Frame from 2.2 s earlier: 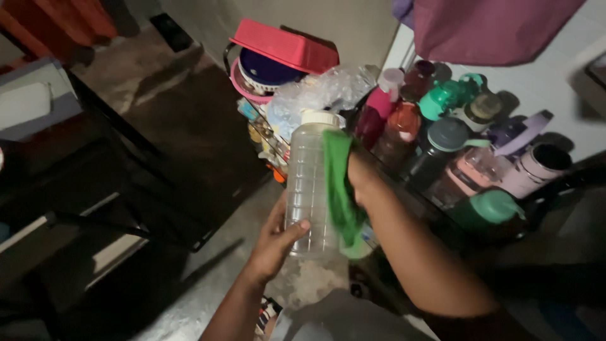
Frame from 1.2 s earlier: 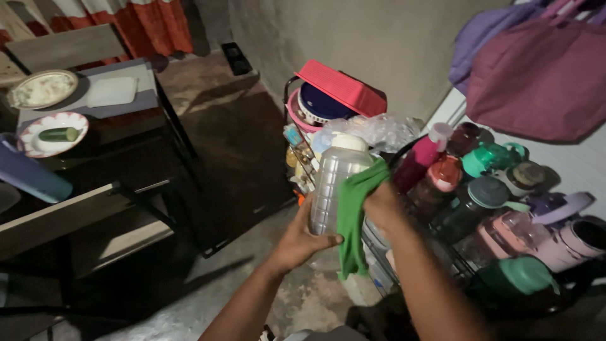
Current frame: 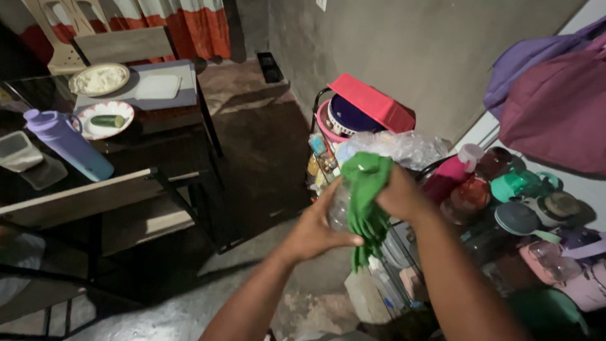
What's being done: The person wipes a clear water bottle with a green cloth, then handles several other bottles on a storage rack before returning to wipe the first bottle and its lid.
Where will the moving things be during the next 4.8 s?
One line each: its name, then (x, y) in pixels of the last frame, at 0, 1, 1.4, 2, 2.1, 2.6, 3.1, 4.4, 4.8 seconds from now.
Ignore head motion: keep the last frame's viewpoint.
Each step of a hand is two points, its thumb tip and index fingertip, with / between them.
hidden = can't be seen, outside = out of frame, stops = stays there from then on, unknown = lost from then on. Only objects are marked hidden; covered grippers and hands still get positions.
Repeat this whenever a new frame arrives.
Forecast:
clear water bottle with white flip lid: (347, 205) (355, 213) (361, 192) (351, 195) (352, 199) (347, 202) (342, 206) (337, 185) (361, 205)
green cloth: (366, 201) (386, 201) (385, 214) (402, 201) (381, 201) (371, 250) (343, 176) (344, 179) (376, 191)
left hand: (361, 243)/(341, 179) (366, 216)/(356, 171) (361, 177)/(341, 150) (359, 175)/(342, 153) (360, 186)/(350, 160) (366, 220)/(367, 206) (348, 164)/(352, 148) (340, 161)/(329, 140) (376, 204)/(362, 146)
right hand: (366, 186)/(360, 173) (368, 187)/(367, 165) (369, 209)/(378, 194) (386, 194)/(396, 180) (382, 191)/(382, 181) (374, 206)/(370, 200) (341, 172)/(357, 140) (345, 232)/(369, 197) (382, 190)/(377, 169)

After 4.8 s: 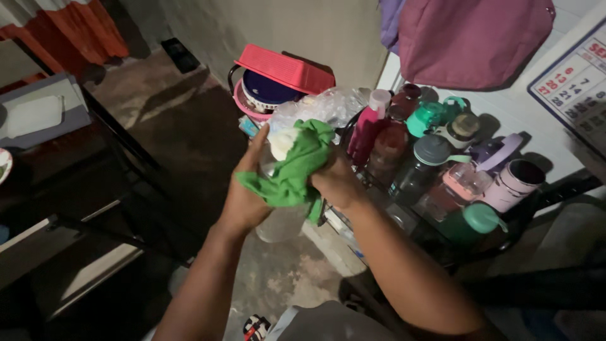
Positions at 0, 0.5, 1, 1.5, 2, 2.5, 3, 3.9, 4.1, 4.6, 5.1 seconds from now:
clear water bottle with white flip lid: (282, 189) (290, 195) (278, 171) (270, 191) (283, 206) (279, 216) (286, 193) (281, 186) (283, 190) (278, 171) (261, 170)
green cloth: (295, 169) (308, 179) (303, 184) (270, 162) (287, 178) (303, 175) (284, 164) (303, 192) (300, 182) (286, 208) (283, 229)
left hand: (297, 183)/(265, 127) (301, 193)/(261, 133) (286, 169)/(234, 124) (292, 180)/(256, 139) (301, 192)/(270, 153) (292, 218)/(283, 154) (307, 203)/(262, 147) (295, 198)/(264, 155) (276, 175)/(257, 149) (265, 158)/(251, 129) (240, 152)/(222, 129)
right hand: (300, 167)/(291, 146) (315, 141)/(302, 139) (313, 171)/(311, 159) (294, 158)/(277, 127) (299, 175)/(269, 139) (297, 164)/(287, 144) (288, 151)/(287, 124) (306, 171)/(301, 158) (302, 171)/(299, 158) (288, 192)/(292, 166) (276, 222)/(285, 190)

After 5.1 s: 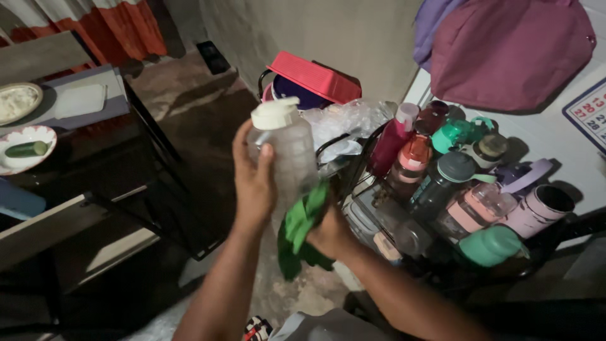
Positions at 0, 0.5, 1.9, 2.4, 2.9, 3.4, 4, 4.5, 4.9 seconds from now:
clear water bottle with white flip lid: (287, 166) (280, 155) (302, 183) (294, 192) (281, 198) (300, 193) (299, 195) (295, 194) (294, 191)
green cloth: (300, 225) (328, 205) (340, 184) (330, 188) (323, 197) (320, 197) (324, 194) (300, 220) (355, 216)
left hand: (270, 146)/(255, 123) (264, 149)/(226, 138) (325, 205)/(281, 161) (326, 208)/(295, 163) (317, 207)/(303, 169) (317, 213)/(281, 168) (317, 214)/(286, 171) (317, 211)/(285, 174) (313, 212)/(271, 171)
right hand: (294, 218)/(306, 189) (335, 186)/(325, 184) (348, 165)/(337, 153) (334, 165)/(326, 148) (329, 172)/(327, 157) (350, 178)/(337, 170) (318, 186)/(312, 159) (297, 205)/(293, 181) (378, 183)/(363, 175)

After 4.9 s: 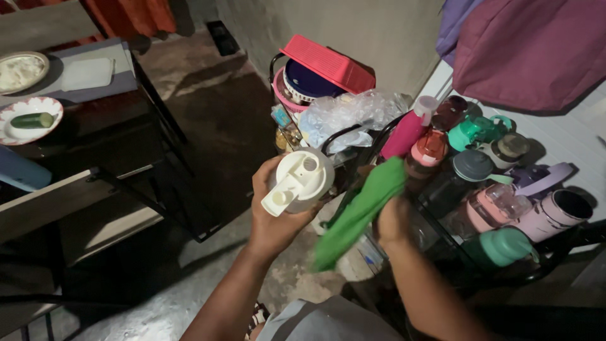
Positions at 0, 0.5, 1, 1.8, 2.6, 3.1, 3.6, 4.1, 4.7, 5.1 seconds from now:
clear water bottle with white flip lid: (303, 182) (306, 185) (290, 184) (303, 189) (295, 186) (282, 180) (290, 185) (296, 191) (293, 193) (291, 191)
green cloth: (362, 210) (365, 188) (310, 184) (354, 188) (344, 188) (336, 202) (337, 214) (359, 208) (327, 216) (353, 207)
left hand: (321, 205)/(281, 160) (324, 210)/(287, 162) (312, 204)/(280, 162) (314, 210)/(289, 172) (312, 207)/(283, 171) (309, 208)/(288, 169) (312, 213)/(290, 175) (314, 210)/(281, 172) (309, 211)/(275, 177) (307, 211)/(272, 177)
right hand: (388, 179)/(372, 170) (374, 163)/(355, 149) (309, 197)/(313, 178) (372, 167)/(355, 156) (361, 178)/(356, 163) (340, 204)/(324, 192) (359, 201)/(346, 191) (378, 188)/(364, 173) (344, 186)/(340, 173) (359, 192)/(349, 169)

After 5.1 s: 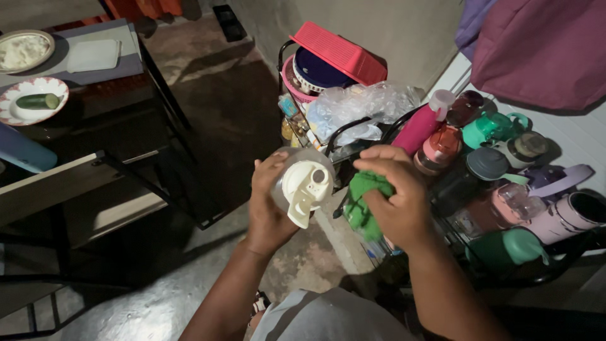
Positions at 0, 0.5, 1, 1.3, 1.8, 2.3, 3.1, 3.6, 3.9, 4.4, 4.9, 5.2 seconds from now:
clear water bottle with white flip lid: (301, 182) (294, 178) (298, 183) (298, 183) (303, 182) (288, 177) (290, 193) (291, 195) (290, 178) (299, 181) (294, 178) (301, 174)
green cloth: (365, 201) (334, 201) (363, 179) (325, 195) (349, 177) (366, 184) (293, 177) (318, 183) (366, 174) (340, 176) (352, 175) (364, 172)
left hand: (316, 203)/(283, 166) (317, 206)/(291, 170) (312, 204)/(286, 172) (312, 204)/(285, 170) (317, 205)/(279, 164) (304, 195)/(263, 155) (310, 202)/(277, 161) (315, 209)/(288, 166) (305, 200)/(272, 157) (306, 201)/(282, 157) (307, 201)/(272, 157) (312, 201)/(281, 156)
right hand: (372, 185)/(363, 162) (339, 193)/(347, 180) (367, 175)/(374, 162) (334, 204)/(330, 190) (358, 178)/(352, 158) (392, 162)/(386, 144) (309, 199)/(298, 162) (316, 204)/(322, 179) (402, 154)/(376, 145) (324, 185)/(320, 162) (364, 173)/(376, 145) (357, 187)/(365, 154)

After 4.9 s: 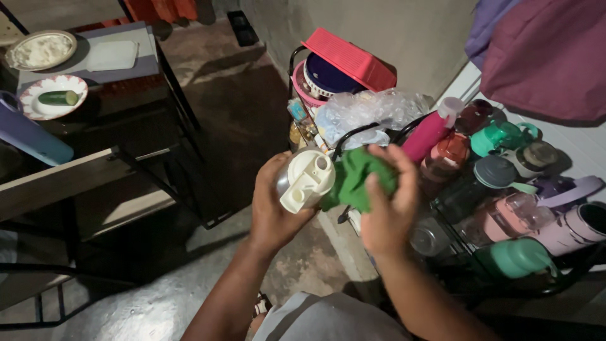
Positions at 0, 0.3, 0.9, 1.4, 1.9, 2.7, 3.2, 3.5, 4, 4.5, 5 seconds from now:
clear water bottle with white flip lid: (303, 180) (310, 176) (306, 180) (326, 184) (320, 183) (321, 184) (329, 193) (326, 198) (316, 186) (314, 177) (333, 204)
green cloth: (360, 178) (372, 175) (343, 176) (374, 168) (345, 193) (355, 194) (386, 165) (348, 173) (341, 194) (372, 200) (344, 201)
left hand: (315, 203)/(282, 158) (319, 203)/(291, 157) (331, 192)/(307, 150) (334, 223)/(321, 148) (336, 214)/(311, 148) (333, 216)/(310, 154) (341, 227)/(317, 161) (339, 230)/(317, 164) (336, 217)/(298, 152) (338, 211)/(292, 143) (335, 230)/(307, 155)
right hand: (373, 176)/(385, 149) (365, 190)/(374, 157) (326, 191)/(340, 161) (368, 151)/(346, 151) (340, 200)/(348, 158) (333, 195)/(344, 174) (413, 157)/(387, 137) (350, 179)/(345, 154) (336, 225)/(326, 193) (408, 199)/(373, 155) (356, 159)/(332, 158)

